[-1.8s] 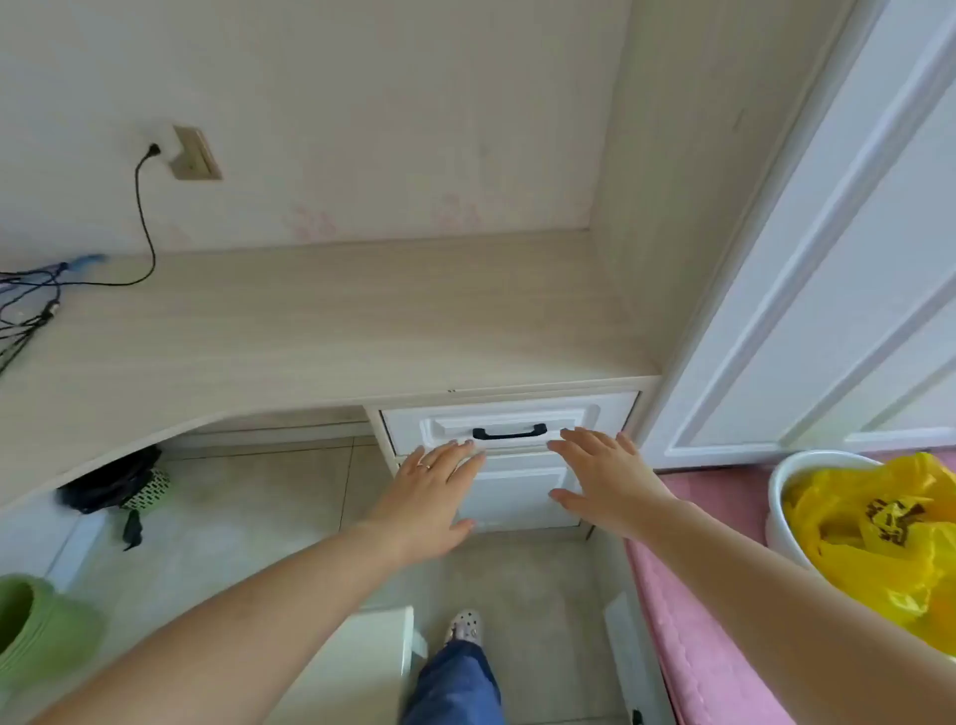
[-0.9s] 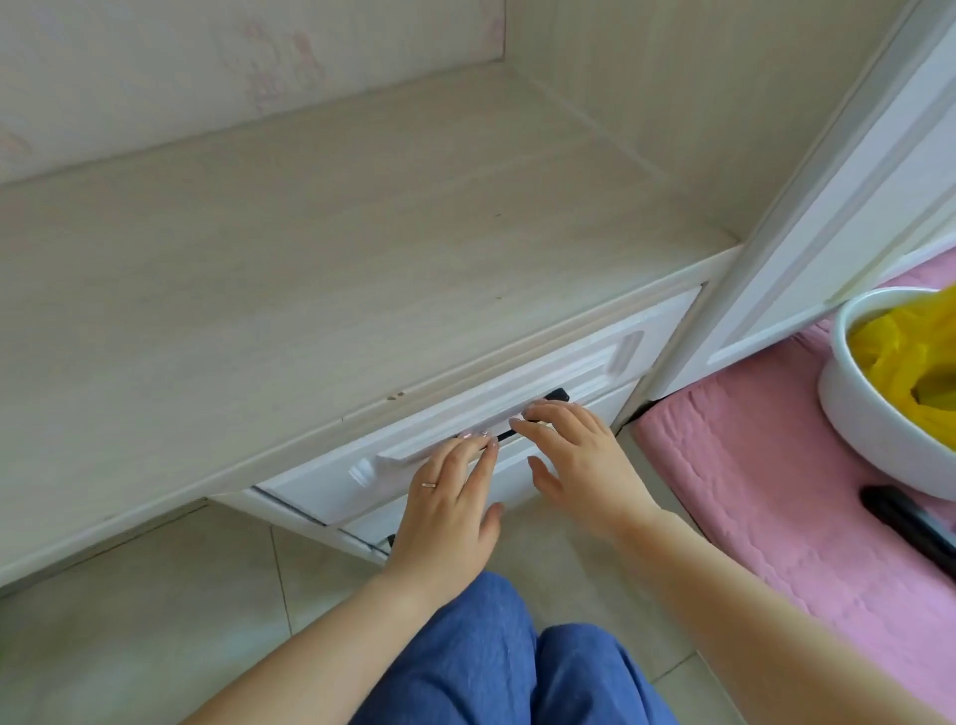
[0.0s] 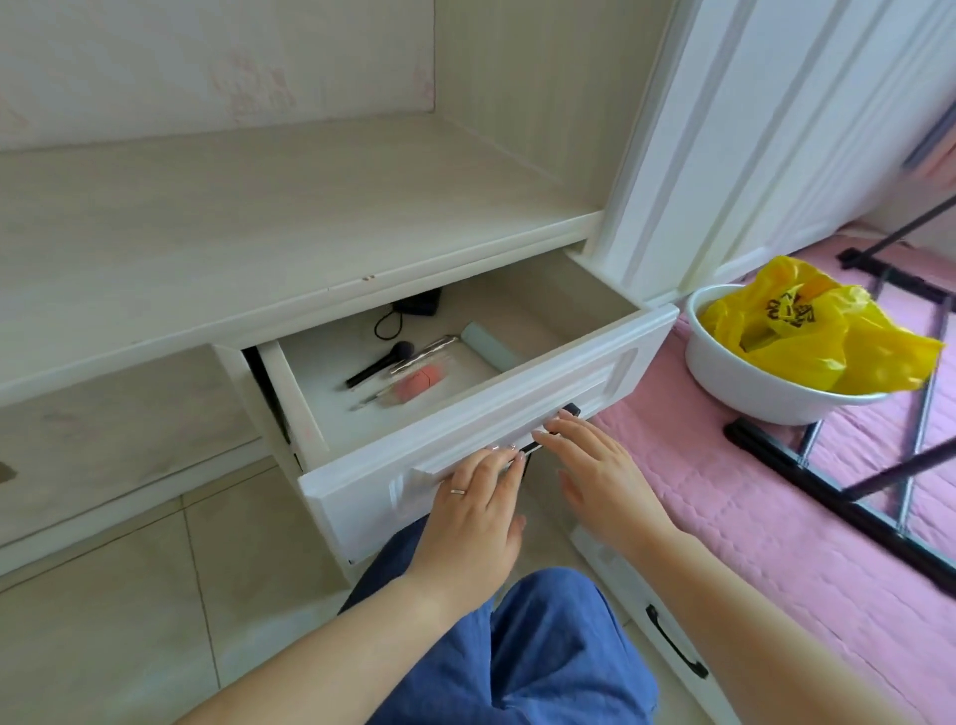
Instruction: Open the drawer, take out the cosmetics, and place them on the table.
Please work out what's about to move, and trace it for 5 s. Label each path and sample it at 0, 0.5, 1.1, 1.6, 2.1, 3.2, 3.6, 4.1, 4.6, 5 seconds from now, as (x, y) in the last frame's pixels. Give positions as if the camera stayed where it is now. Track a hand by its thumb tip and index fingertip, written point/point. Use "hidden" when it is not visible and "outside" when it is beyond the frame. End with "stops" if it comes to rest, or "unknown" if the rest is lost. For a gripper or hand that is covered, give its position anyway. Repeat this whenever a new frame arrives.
white drawer with black handle: (485, 396) (499, 426) (499, 423) (515, 448) (497, 432) stops
pink lip gloss tube: (415, 384) (415, 384) (415, 384) (415, 384) (415, 384) (442, 387) (189, 245) outside outside outside
light blue cosmetic bottle: (490, 347) (490, 347) (490, 347) (490, 347) (490, 347) (509, 385) (343, 235) outside outside outside
left hand: (521, 515)/(517, 460) (570, 568)/(569, 491) (491, 469)/(487, 448) (531, 526)/(519, 470) (481, 417)/(474, 404) (453, 400)/(444, 388) (231, 256)/(219, 228) outside outside outside
right hand: (563, 466)/(537, 435) (588, 512)/(568, 468) (535, 453)/(526, 394) (568, 497)/(556, 437) (557, 390)/(558, 343) (526, 412)/(514, 385) (367, 279)/(355, 232) outside outside outside

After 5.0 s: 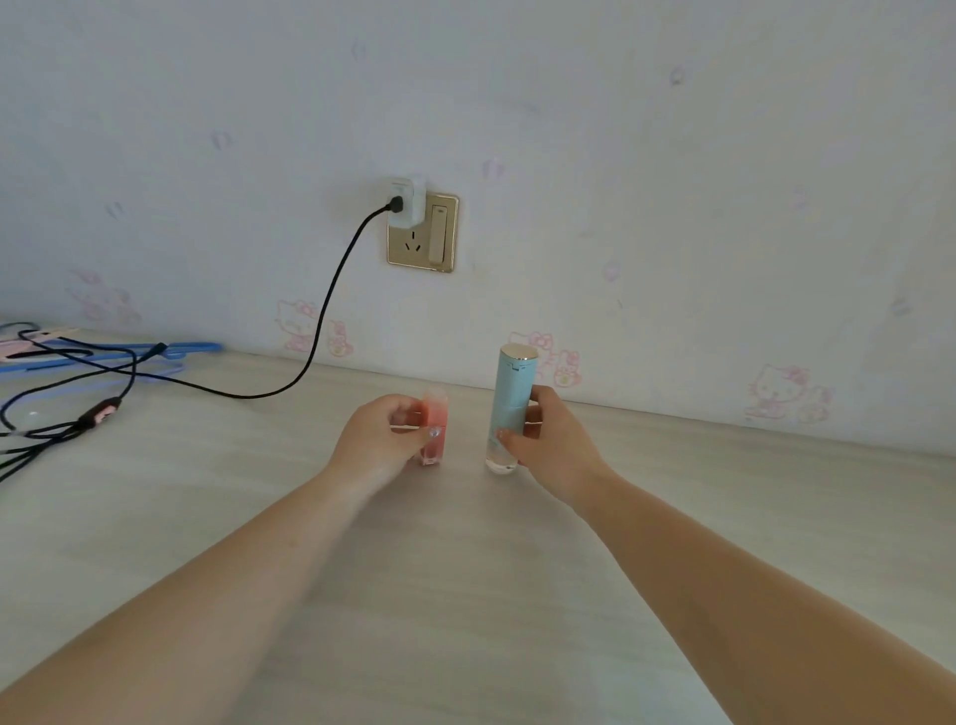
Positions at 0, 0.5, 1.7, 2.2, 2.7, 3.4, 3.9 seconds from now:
left hand: (435, 434)/(432, 412) (428, 424)/(401, 390) unknown

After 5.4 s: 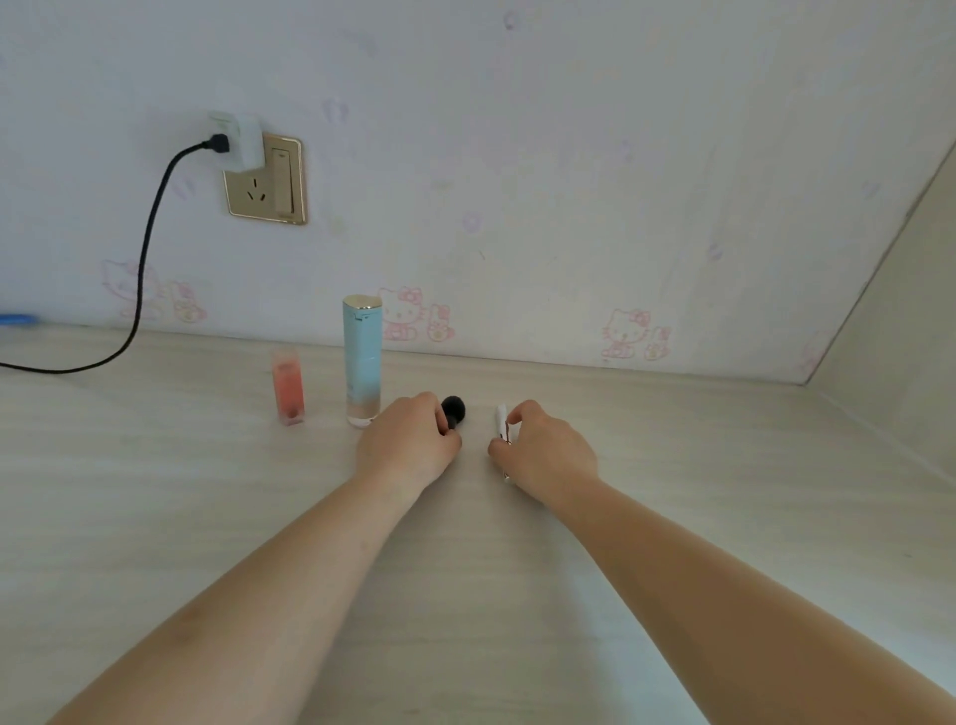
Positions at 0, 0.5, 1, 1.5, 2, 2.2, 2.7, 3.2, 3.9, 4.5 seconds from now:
thin pink eyeshadow brush: outside outside outside outside outside outside outside outside outside (649, 518)
thin yellow eyebrow brush: outside outside outside outside outside outside outside outside outside (771, 538)
left hand: (446, 425)/(441, 425) (461, 422)/(448, 414) (865, 534)/(865, 519) outside outside outside outside outside outside (647, 542)/(630, 519)
right hand: (500, 438)/(513, 420) (534, 409)/(546, 410) (869, 564)/(865, 572) outside outside outside outside outside outside (755, 544)/(741, 525)

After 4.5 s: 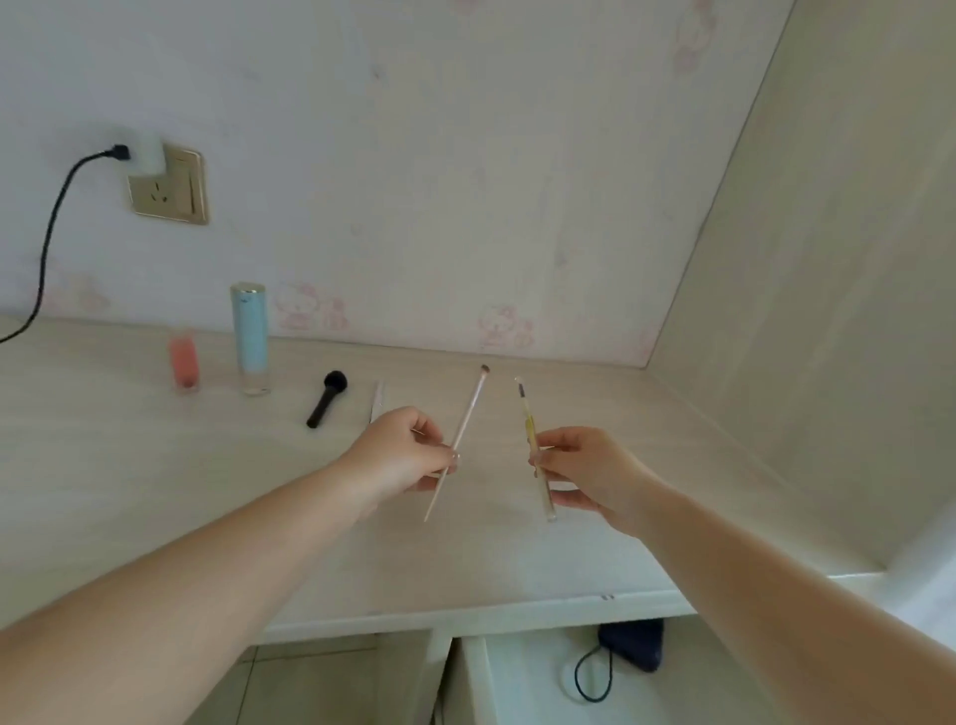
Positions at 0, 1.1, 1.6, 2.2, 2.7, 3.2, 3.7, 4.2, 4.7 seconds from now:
white drawer with black handle: (597, 680) (597, 680) (597, 680) (597, 680) outside outside outside (672, 718) (634, 672)
thin pink eyeshadow brush: (457, 441) (447, 417) (444, 403) stops
thin yellow eyebrow brush: (535, 448) (488, 416) (484, 407) stops
left hand: (453, 457)/(441, 441) (442, 409)/(431, 392) (471, 432)/(457, 409) outside/(679, 695) outside outside outside/(669, 680) (612, 715)/(587, 535) (567, 636)/(566, 531)
right hand: (529, 456)/(525, 445) (486, 412)/(489, 399) (503, 416)/(509, 398) (683, 720)/(678, 677) outside outside outside/(737, 686) (666, 698)/(669, 546) (644, 636)/(663, 546)

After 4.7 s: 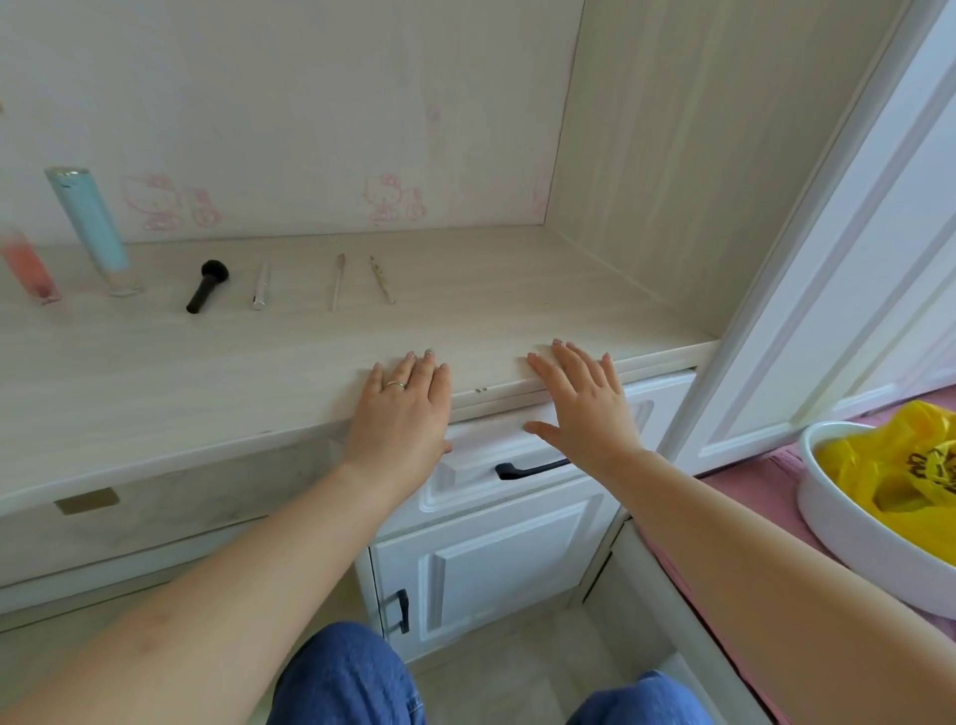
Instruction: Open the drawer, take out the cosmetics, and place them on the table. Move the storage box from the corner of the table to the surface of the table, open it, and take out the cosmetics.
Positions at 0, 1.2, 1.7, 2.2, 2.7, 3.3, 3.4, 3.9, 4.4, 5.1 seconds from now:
left hand: (457, 431)/(444, 349) (508, 381)/(491, 317) (504, 269)/(482, 236) (480, 150)/(447, 116) unknown
right hand: (528, 425)/(536, 352) (554, 401)/(569, 331) (521, 293)/(524, 244) (506, 161)/(491, 106) (702, 71)/outside unknown

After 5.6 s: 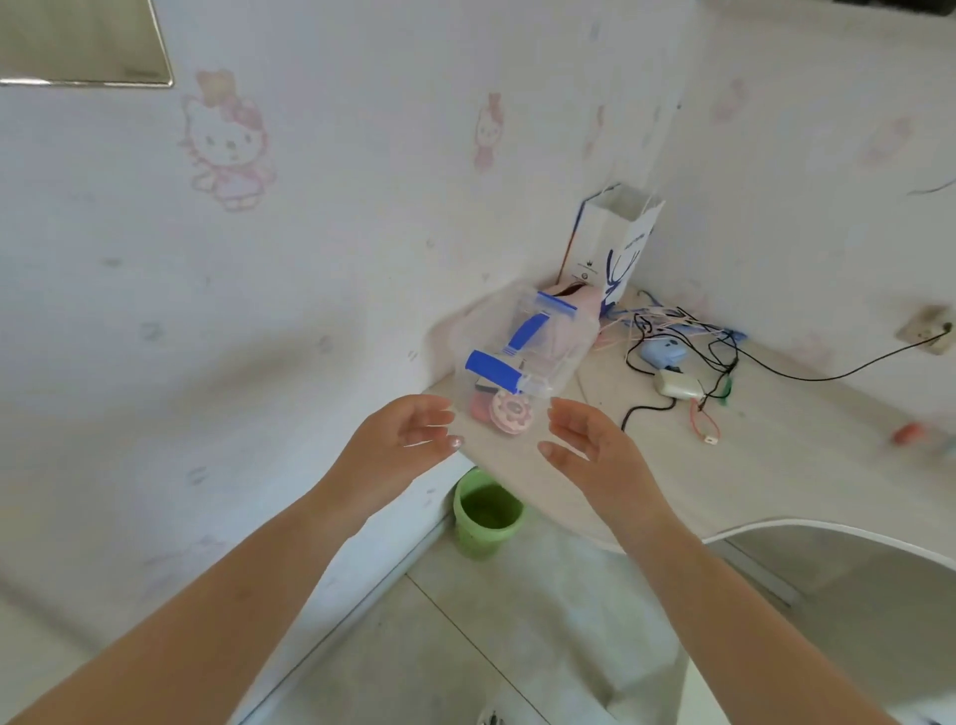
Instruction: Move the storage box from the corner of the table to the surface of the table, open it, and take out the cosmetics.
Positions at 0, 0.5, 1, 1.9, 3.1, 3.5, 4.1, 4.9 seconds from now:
clear storage box with blue handle: (515, 359) (516, 358) (507, 371) (526, 407) outside outside hidden hidden
left hand: (459, 441)/(453, 406) (503, 361)/(474, 359) (499, 360)/(491, 377) (469, 372)/(477, 382) outside unknown
right hand: (538, 447)/(548, 407) (570, 331)/(570, 308) (561, 310)/(559, 296) (607, 360)/(601, 363) outside unknown

